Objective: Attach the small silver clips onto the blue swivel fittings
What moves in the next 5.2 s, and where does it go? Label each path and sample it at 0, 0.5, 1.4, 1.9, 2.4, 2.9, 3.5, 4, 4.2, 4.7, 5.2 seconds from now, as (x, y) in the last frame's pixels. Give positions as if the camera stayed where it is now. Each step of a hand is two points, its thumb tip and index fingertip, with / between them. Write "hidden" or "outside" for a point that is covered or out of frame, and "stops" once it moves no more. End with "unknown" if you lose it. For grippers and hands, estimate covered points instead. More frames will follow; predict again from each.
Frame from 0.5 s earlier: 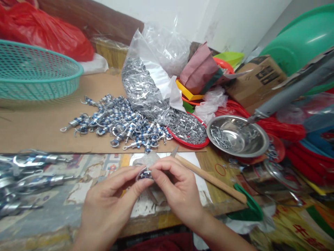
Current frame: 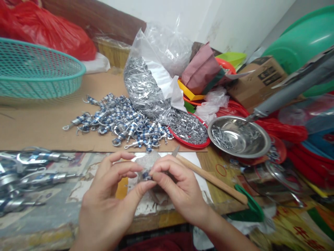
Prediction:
wooden-handled hammer: (209, 177) (209, 177) (209, 177) (209, 177) (209, 177) (209, 177) (209, 177) (200, 170) (203, 168) (192, 184) (200, 170)
blue and silver swivel fitting: (147, 175) (154, 181) (156, 183) (151, 185) (153, 200) (151, 196) (151, 196) (151, 196) (152, 196) (152, 196) (156, 186)
left hand: (150, 178)/(147, 172) (146, 182)/(150, 186) (144, 181)/(151, 185) (153, 187)/(141, 161) (155, 191)/(144, 163) (150, 189)/(140, 159) (151, 190)/(141, 159) (151, 190)/(141, 159) (152, 191)/(141, 159) (151, 190)/(140, 159) (146, 184)/(150, 185)
right hand: (154, 173)/(151, 181) (153, 189)/(150, 179) (172, 202)/(160, 194) (157, 193)/(157, 190) (188, 137)/(188, 133) (190, 132)/(187, 132) (149, 185)/(144, 188) (190, 167)/(189, 159) (197, 172)/(194, 165) (201, 197)/(180, 181) (185, 144)/(180, 143)

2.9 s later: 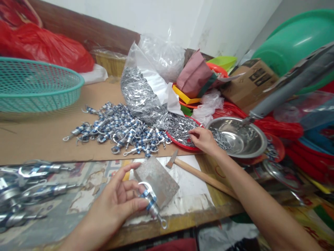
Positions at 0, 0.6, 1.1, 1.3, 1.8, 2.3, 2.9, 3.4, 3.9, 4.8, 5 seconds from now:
wooden-handled hammer: (205, 178) (205, 178) (199, 173) (202, 171) (190, 188) (198, 173) stops
blue and silver swivel fitting: (151, 202) (151, 203) (150, 203) (152, 202) (152, 203) (155, 192) (156, 191) (149, 187) (153, 188) (150, 199) (150, 201)
left hand: (149, 196)/(139, 165) (150, 196)/(140, 166) (150, 197)/(140, 165) (151, 198)/(140, 165) (150, 196)/(140, 165) (145, 191)/(149, 191) (149, 192)/(155, 186) (149, 190)/(155, 178) (148, 190)/(149, 191) (150, 191)/(145, 171) (149, 192)/(145, 170)
right hand: (187, 136)/(185, 135) (148, 191)/(144, 194) (189, 170)/(188, 162) (195, 176)/(192, 168) (200, 201)/(177, 186) (183, 148)/(178, 147) (185, 136)/(180, 136) (152, 187)/(148, 191) (168, 208)/(152, 204) (182, 140)/(182, 138) (182, 141)/(182, 136)

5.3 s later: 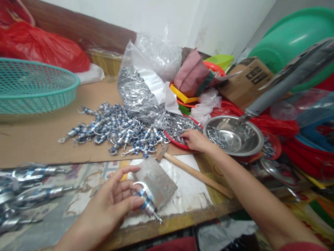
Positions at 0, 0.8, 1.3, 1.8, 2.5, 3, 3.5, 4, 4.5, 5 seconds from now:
wooden-handled hammer: (195, 173) (195, 173) (195, 173) (195, 173) (181, 201) (187, 169) (191, 179) stops
blue and silver swivel fitting: (146, 202) (146, 202) (146, 202) (146, 202) (146, 203) (149, 196) (153, 192) (154, 195) (153, 192) (147, 188)
left hand: (144, 194)/(139, 170) (143, 194)/(138, 171) (144, 195)/(138, 171) (145, 195)/(139, 170) (145, 194)/(138, 169) (147, 193)/(147, 193) (149, 188)/(152, 190) (148, 190)/(154, 192) (148, 192)/(150, 186) (147, 192)/(149, 174)
right hand: (181, 141)/(180, 137) (181, 139)/(180, 140) (151, 187)/(148, 190) (167, 169)/(162, 165) (208, 208)/(186, 193) (185, 174)/(179, 164) unknown

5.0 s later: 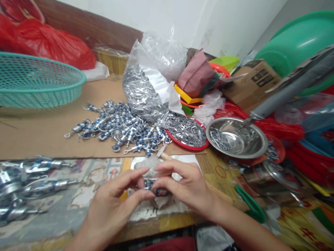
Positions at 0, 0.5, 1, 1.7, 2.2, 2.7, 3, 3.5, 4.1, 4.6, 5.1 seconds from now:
wooden-handled hammer: (201, 180) (201, 180) (201, 180) (201, 180) (201, 180) (201, 180) (201, 180) (201, 180) (194, 178) (187, 193) (204, 183)
blue and silver swivel fitting: (150, 185) (153, 191) (148, 192) (149, 200) (147, 197) (148, 197) (145, 195) (147, 197) (148, 196) (148, 197) (126, 189)
left hand: (150, 188)/(152, 171) (147, 187)/(151, 190) (147, 193)/(150, 187) (150, 196)/(144, 170) (148, 193)/(142, 167) (148, 193)/(143, 168) (148, 193)/(143, 168) (149, 192)/(143, 168) (148, 192)/(142, 166) (148, 195)/(142, 168) unknown
right hand: (157, 182)/(151, 174) (155, 203)/(153, 188) (161, 197)/(153, 192) (188, 134)/(189, 131) (187, 133)/(184, 132) (154, 180)/(145, 178) (152, 187)/(144, 185) (159, 177)/(154, 176) (203, 195)/(191, 174) (194, 199)/(179, 178) (189, 148)/(185, 146)

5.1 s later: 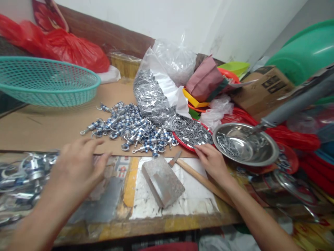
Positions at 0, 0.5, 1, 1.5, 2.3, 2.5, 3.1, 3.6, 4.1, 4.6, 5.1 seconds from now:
blue and silver swivel fitting: (136, 185) (117, 176) (97, 167) stops
blue and silver swivel fitting: hidden (138, 142) (165, 189) (159, 187) (161, 188) (158, 190) (155, 191) (156, 199) (155, 197) (156, 197) (151, 193)
right hand: (195, 152)/(192, 149) (195, 134)/(192, 132) (192, 135)/(190, 136) (166, 180)/(164, 175) (172, 203)/(160, 201) (170, 207)/(159, 201) (161, 203)/(156, 195) (194, 142)/(190, 143) (174, 155)/(172, 153) (168, 184)/(158, 188) (156, 184)/(148, 187)

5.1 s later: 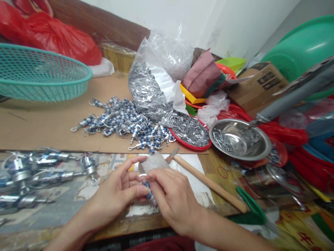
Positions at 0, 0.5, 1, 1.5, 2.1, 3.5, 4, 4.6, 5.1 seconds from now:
wooden-handled hammer: (208, 181) (200, 177) (198, 182) (195, 189) (201, 178) stops
blue and silver swivel fitting: (148, 190) (153, 193) (153, 194) (152, 195) (159, 185) (156, 181) (156, 192) (154, 184) (153, 195)
left hand: (152, 185)/(147, 159) (152, 186)/(147, 158) (152, 185)/(146, 158) (152, 186)/(147, 161) (153, 180)/(156, 182) (152, 179)/(153, 186) (154, 188)/(158, 199) (153, 184)/(146, 159) (153, 185)/(146, 160)
right hand: (153, 181)/(145, 183) (183, 165)/(181, 160) (201, 192)/(193, 171) (192, 190)/(181, 170) (191, 139)/(188, 140) (168, 195)/(156, 190) (171, 201)/(156, 198) (166, 179)/(161, 179) (186, 135)/(187, 132)

